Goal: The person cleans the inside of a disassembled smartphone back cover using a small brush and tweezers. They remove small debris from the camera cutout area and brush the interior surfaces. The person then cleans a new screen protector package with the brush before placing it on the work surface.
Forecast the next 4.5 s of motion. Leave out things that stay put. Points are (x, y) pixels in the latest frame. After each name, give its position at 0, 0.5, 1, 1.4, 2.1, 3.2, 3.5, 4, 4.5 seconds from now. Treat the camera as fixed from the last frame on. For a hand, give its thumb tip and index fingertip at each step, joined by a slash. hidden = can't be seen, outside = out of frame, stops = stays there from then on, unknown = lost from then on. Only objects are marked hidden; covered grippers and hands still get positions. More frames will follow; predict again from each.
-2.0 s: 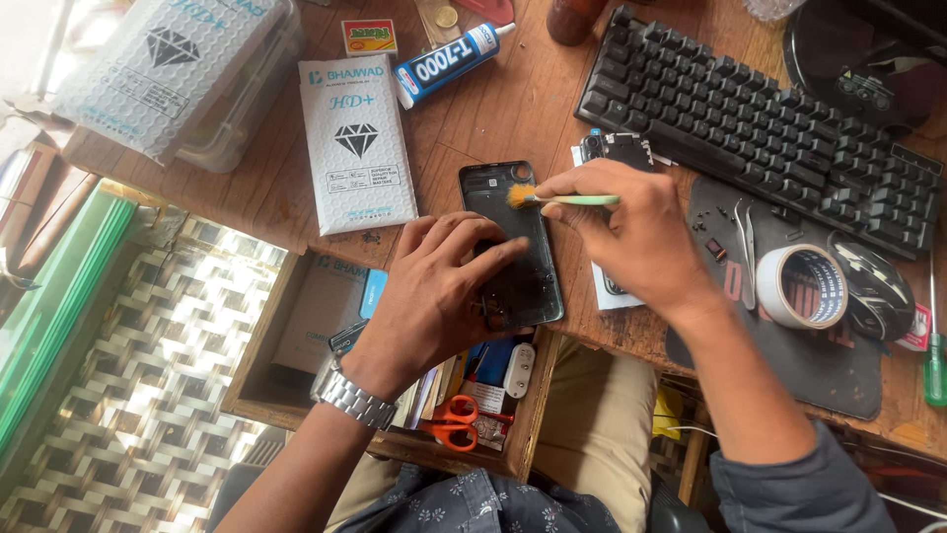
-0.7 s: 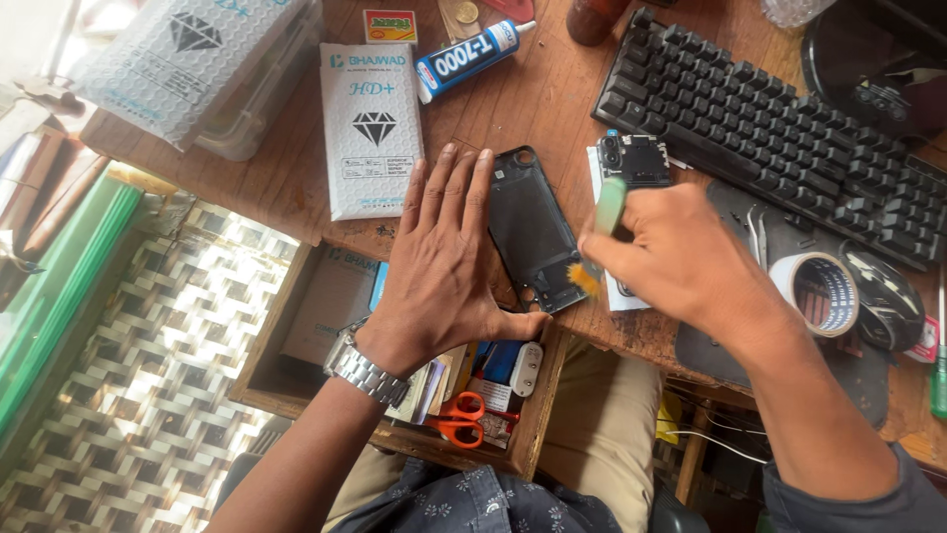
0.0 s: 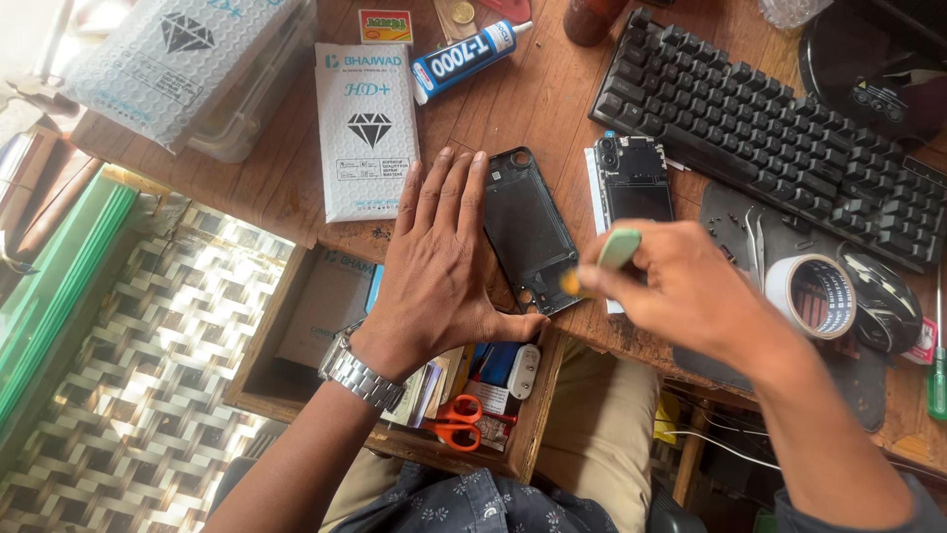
green-handled brush: (604, 259) (593, 249) (610, 220) (568, 270) (615, 222) (571, 241) (560, 169) (552, 187) (555, 165)
right hand: (583, 276)/(578, 282) (586, 267)/(566, 263) (589, 240)/(576, 232) (570, 289)/(555, 282) (603, 242)/(591, 224) (560, 248)/(549, 254) (540, 177)/(529, 177) (541, 196)/(531, 185) (548, 170)/(540, 147)

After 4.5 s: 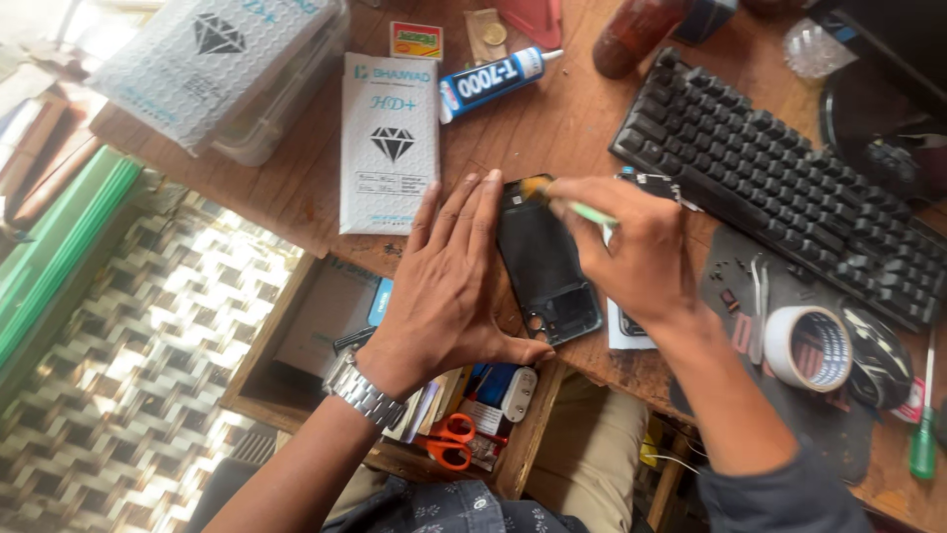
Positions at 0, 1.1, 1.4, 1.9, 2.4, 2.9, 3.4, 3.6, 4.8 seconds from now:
black phone back cover: (546, 262) (544, 261) (544, 261) (545, 261) (539, 260) (539, 251) (520, 213) (535, 204) (544, 175)
green-handled brush: (571, 204) (574, 182) (602, 176) (616, 193) (618, 228) (665, 226) (618, 257) (610, 269) (616, 234)
left hand: (550, 363)/(490, 171) (554, 364)/(485, 178) (552, 365)/(485, 180) (555, 369)/(484, 179) (554, 373)/(482, 179) (546, 359)/(495, 164) (534, 303)/(477, 127) (520, 239)/(457, 118) (526, 233)/(511, 205)
right hand: (563, 207)/(557, 185) (554, 179)/(556, 167) (589, 181)/(591, 185) (597, 204)/(594, 210) (595, 243)/(590, 252) (631, 233)/(622, 230) (591, 270)/(594, 258) (587, 283)/(588, 267) (600, 245)/(596, 241)

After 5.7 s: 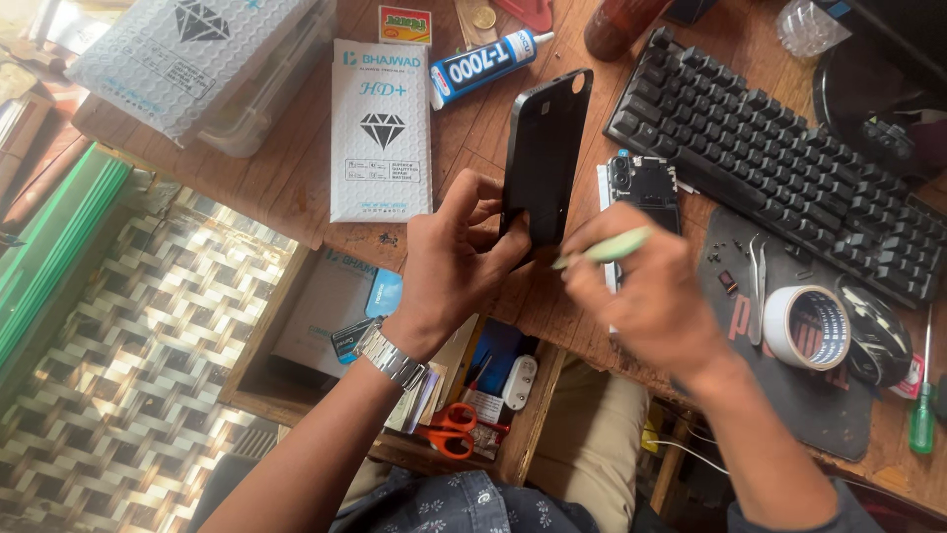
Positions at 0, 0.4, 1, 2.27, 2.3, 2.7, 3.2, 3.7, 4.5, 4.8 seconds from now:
black phone back cover: (545, 163) (548, 158) (540, 165) (524, 167) (524, 173) (527, 170) (525, 177) (524, 196) (528, 220) (532, 229)
green-handled brush: (598, 252) (624, 222) (598, 238) (614, 254) (612, 264) (606, 254) (617, 260) (649, 250) (604, 201) (622, 174)
left hand: (528, 218)/(508, 204) (529, 217)/(506, 204) (526, 222)/(496, 211) (520, 221)/(484, 209) (520, 221)/(484, 207) (519, 221)/(482, 209) (521, 221)/(486, 204) (517, 232)/(493, 202) (509, 243)/(501, 177) (507, 246)/(498, 182)
right hand: (582, 260)/(589, 249) (593, 236)/(596, 230) (573, 257)/(573, 249) (596, 262)/(598, 255) (599, 259)/(601, 251) (577, 263)/(578, 255) (589, 267)/(590, 248) (618, 262)/(614, 244) (588, 217)/(585, 206) (609, 184)/(604, 175)

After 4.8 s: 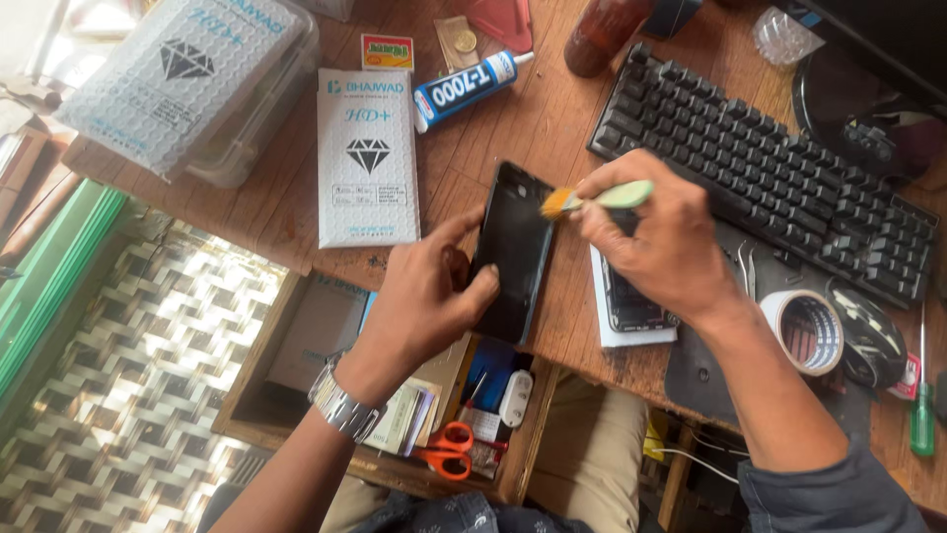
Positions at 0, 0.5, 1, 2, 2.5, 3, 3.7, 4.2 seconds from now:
black phone back cover: (512, 255) (512, 264) (510, 276) (499, 279) (505, 278) (507, 274) (485, 254) (485, 259)
green-handled brush: (598, 200) (630, 188) (655, 176) (598, 173) (579, 184) (584, 200) (482, 281) (474, 284)
left hand: (487, 274)/(477, 209) (483, 282)/(470, 221) (483, 274)/(467, 243) (462, 263)/(467, 244) (467, 262)/(474, 252) (469, 260)/(478, 248) (430, 276)/(419, 266) (428, 282)/(419, 265)
right hand: (586, 211)/(580, 201) (610, 184)/(607, 176) (629, 179)/(632, 171) (569, 171)/(563, 174) (544, 187)/(539, 185) (563, 210)/(555, 197) (490, 280)/(470, 271) (477, 282)/(460, 283)

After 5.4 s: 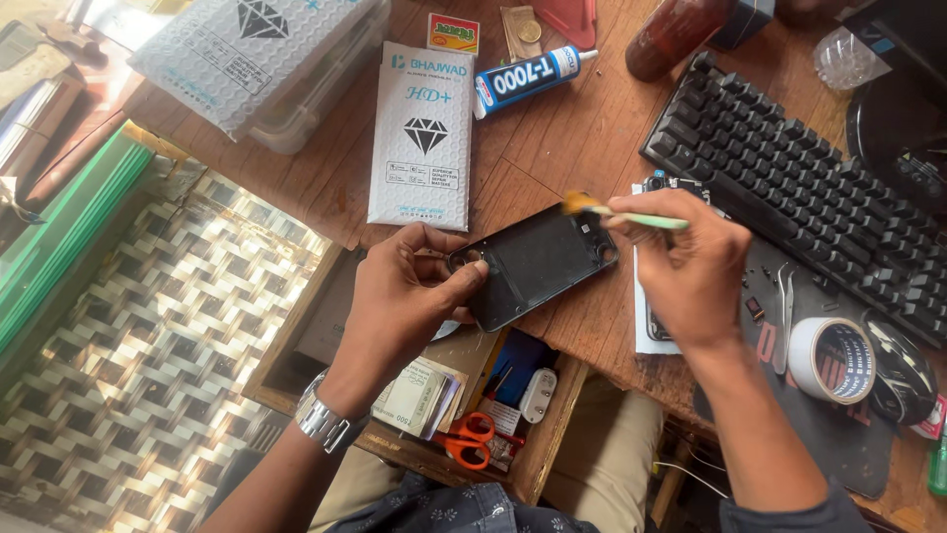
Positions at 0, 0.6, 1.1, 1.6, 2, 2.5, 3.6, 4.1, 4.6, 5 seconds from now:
black phone back cover: (534, 265) (522, 262) (530, 250) (545, 262) (547, 246) (538, 250) (556, 243) (562, 246) (557, 244) (554, 240)
green-handled brush: (626, 215) (550, 244) (511, 270) (579, 225) (623, 210) (575, 221) (768, 249) (790, 410) (768, 358) (768, 358)
metal tweezers: (784, 318) (784, 318) (784, 318) (784, 318) (784, 318) (784, 318) (784, 318) (784, 318) (784, 318) (787, 296)
white screen protector package: (423, 136) (423, 136) (423, 136) (423, 136) (409, 107) stops
left hand: (480, 270)/(467, 256) (478, 266)/(464, 251) (472, 275)/(464, 255) (535, 300)/(494, 218) (514, 312)/(472, 179) (520, 316)/(468, 213) (526, 311)/(474, 225) (527, 316)/(474, 232) (526, 312)/(470, 228) (521, 313)/(463, 224)
right hand: (615, 212)/(598, 202) (544, 239)/(525, 236) (516, 273)/(497, 258) (562, 229)/(565, 219) (608, 206)/(607, 196) (550, 228)/(555, 211) (754, 246)/(769, 231) (799, 401)/(820, 380) (809, 344)/(818, 339) (790, 325)/(805, 329)

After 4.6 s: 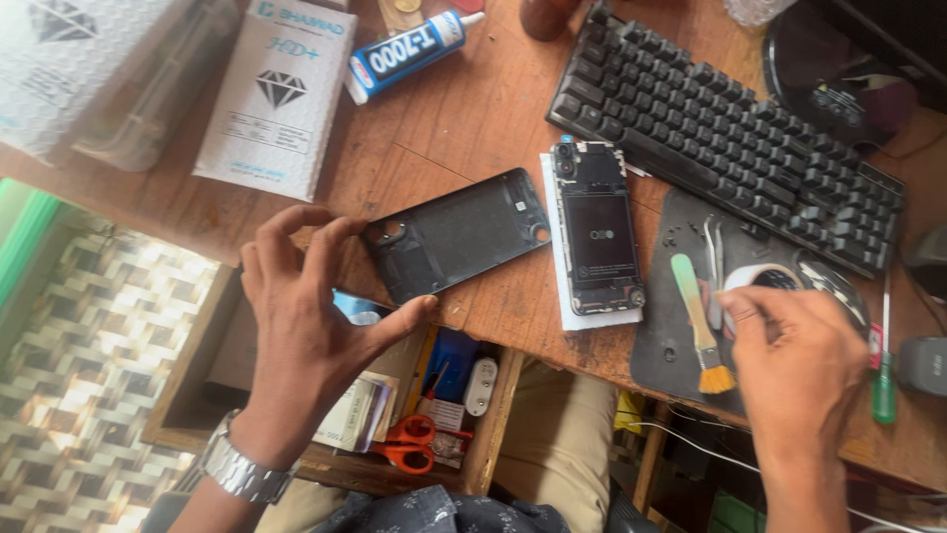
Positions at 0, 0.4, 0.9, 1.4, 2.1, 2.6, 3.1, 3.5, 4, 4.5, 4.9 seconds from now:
black phone back cover: (456, 235) (450, 233) (446, 237) (441, 225) (433, 227) (420, 237) (410, 238) (408, 238) (408, 233) (412, 232) (415, 229)
metal tweezers: (715, 271) (710, 250) (667, 256) (492, 248) (464, 220) (457, 198) (437, 186) (432, 191) (446, 180) (424, 196) (420, 198)
right hand: (727, 301)/(736, 294) (713, 281)/(727, 284) (672, 267)/(668, 240) (482, 246)/(460, 237) (419, 230)/(422, 203) (403, 204)/(412, 199) (380, 199)/(389, 197) (376, 201)/(386, 199) (387, 191)/(396, 189) (372, 211)/(379, 203) (386, 210)/(376, 206)

